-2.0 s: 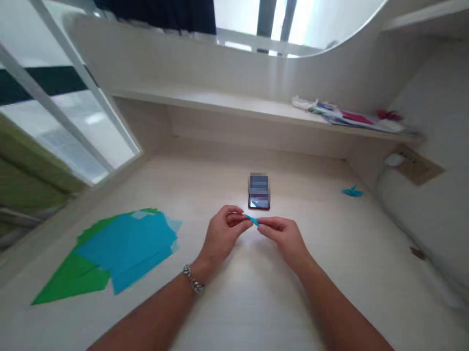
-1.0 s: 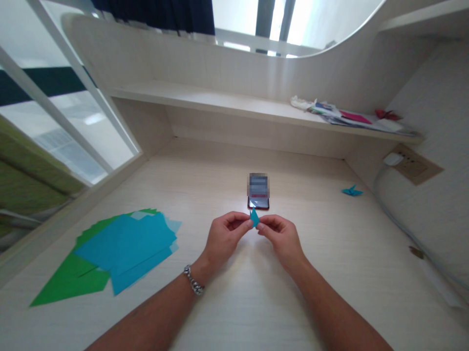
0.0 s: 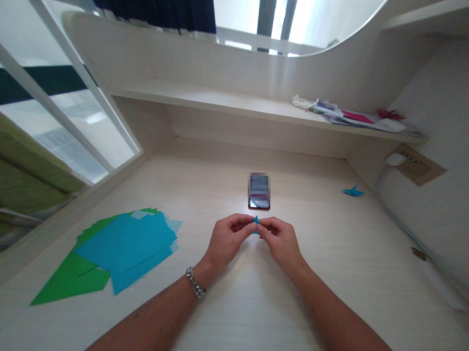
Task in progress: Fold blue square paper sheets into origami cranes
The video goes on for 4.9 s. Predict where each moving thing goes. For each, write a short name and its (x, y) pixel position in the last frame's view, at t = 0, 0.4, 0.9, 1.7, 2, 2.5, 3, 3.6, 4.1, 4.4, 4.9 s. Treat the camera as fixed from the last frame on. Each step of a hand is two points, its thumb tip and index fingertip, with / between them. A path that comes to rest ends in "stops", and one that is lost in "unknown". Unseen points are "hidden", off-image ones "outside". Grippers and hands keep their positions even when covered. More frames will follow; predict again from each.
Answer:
blue origami crane: (256, 223) (255, 224) (255, 229) (260, 233) (258, 233) (257, 226) (255, 225) (257, 227) stops
left hand: (256, 226)/(256, 220) (255, 224)/(255, 221) (255, 225)/(251, 219) (262, 238)/(255, 226) (260, 235)/(253, 225) (259, 231)/(253, 223) (256, 224)/(256, 225) (257, 226)/(259, 229) (259, 229)/(260, 231) stops

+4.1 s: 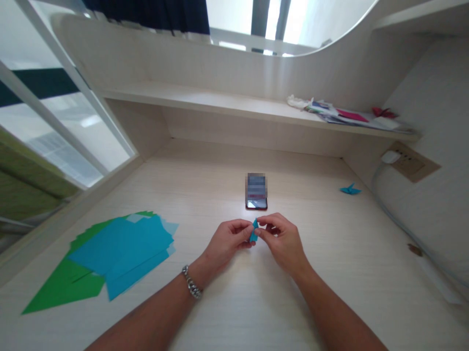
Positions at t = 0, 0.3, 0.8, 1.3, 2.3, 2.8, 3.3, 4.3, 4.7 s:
blue origami crane: (254, 231) (255, 232) (255, 231) (254, 226) (253, 226) (253, 227) (251, 224) stops
left hand: (256, 230)/(257, 231) (256, 232)/(259, 231) (256, 233)/(257, 231) (254, 229)/(257, 225) (255, 228)/(255, 223) (254, 228)/(258, 225) (253, 226)/(254, 223) stops

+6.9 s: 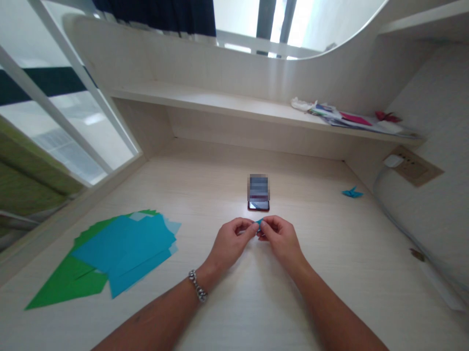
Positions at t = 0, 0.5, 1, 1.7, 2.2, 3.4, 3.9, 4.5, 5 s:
blue origami crane: (259, 225) (256, 225) (255, 226) (255, 227) (258, 231) (259, 223) (259, 220) (266, 215) (258, 213)
left hand: (258, 228)/(257, 229) (254, 223)/(258, 226) (254, 224)/(251, 221) (254, 228)/(252, 224) (258, 230)/(255, 239) (250, 222)/(249, 229) (253, 222)/(249, 232) (244, 215)/(245, 225) (248, 215)/(246, 224)
right hand: (260, 224)/(259, 226) (261, 222)/(259, 224) (261, 223)/(259, 225) (257, 230)/(257, 236) (259, 231)/(261, 239) (269, 221)/(270, 229) (275, 211)/(269, 225) (274, 213)/(273, 218) (272, 215)/(273, 219)

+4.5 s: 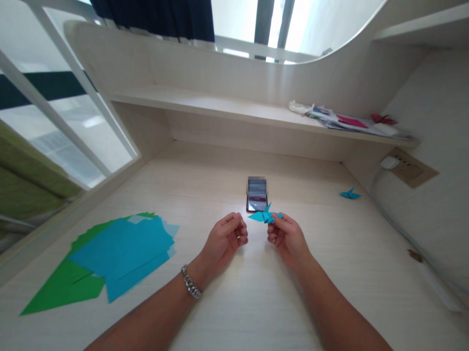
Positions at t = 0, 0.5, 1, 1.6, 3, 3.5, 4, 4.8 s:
blue origami crane: (265, 216) (256, 215) (260, 215) (289, 204) (358, 206) (362, 206) stops
left hand: (242, 218)/(244, 227) (246, 217)/(244, 226) (252, 222)/(248, 230) (250, 231)/(244, 239) unknown
right hand: (272, 215)/(271, 220) (271, 216)/(271, 221) (265, 222)/(264, 224) (293, 209)/(292, 210) (362, 211)/(361, 210) (366, 213)/(365, 212) (350, 234)/(344, 231) (340, 249)/(335, 245)

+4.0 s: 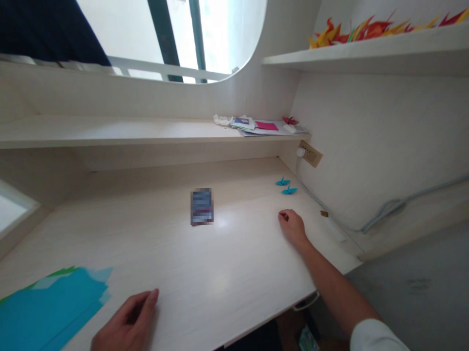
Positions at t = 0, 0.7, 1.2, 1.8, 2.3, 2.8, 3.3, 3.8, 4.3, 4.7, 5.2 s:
blue square paper sheet: (45, 304) (45, 304) (45, 304) (36, 319) (50, 314) (50, 302) (167, 246) (213, 231) (211, 235) (222, 245) (225, 248)
left hand: (156, 297)/(153, 300) (151, 302)/(152, 299) (77, 315)/(63, 320) (57, 318)/(49, 315) (51, 318)/(39, 318) outside (115, 268)/(119, 262) (190, 241)/(187, 237) (189, 244)/(190, 236) (191, 252)/(189, 256) (182, 249)/(182, 250)
right hand: (282, 216)/(280, 215) (275, 231)/(272, 229) (246, 224)/(244, 224) (245, 219)/(244, 219) (246, 220)/(247, 218) (247, 221)/(249, 219) (234, 221)/(236, 218) (209, 230)/(212, 231) (204, 234)/(209, 233) (216, 240)/(220, 240) (221, 234)/(230, 238)

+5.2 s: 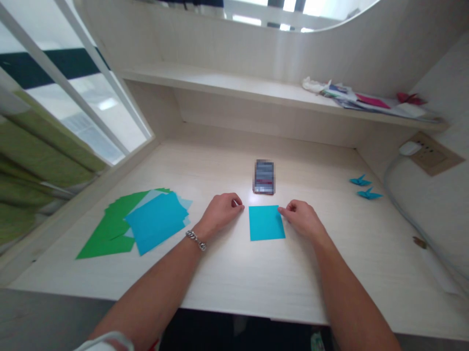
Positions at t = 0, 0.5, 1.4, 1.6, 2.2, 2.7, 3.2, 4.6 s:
blue square paper sheet: (266, 222) (266, 222) (262, 222) (261, 216) (261, 205) (265, 202) (263, 207) (263, 209)
left hand: (244, 207)/(243, 208) (251, 209)/(250, 205) (252, 216)/(250, 211) (253, 207)/(251, 206) (253, 203)/(251, 202) (251, 195)/(256, 200) (256, 204)/(256, 200) (257, 203)/(257, 198)
right hand: (280, 209)/(287, 216) (284, 208)/(285, 211) (274, 219)/(278, 221) (273, 216)/(280, 217) (273, 217)/(269, 210) (274, 205)/(276, 202) (273, 207)/(270, 200) (273, 207)/(270, 202)

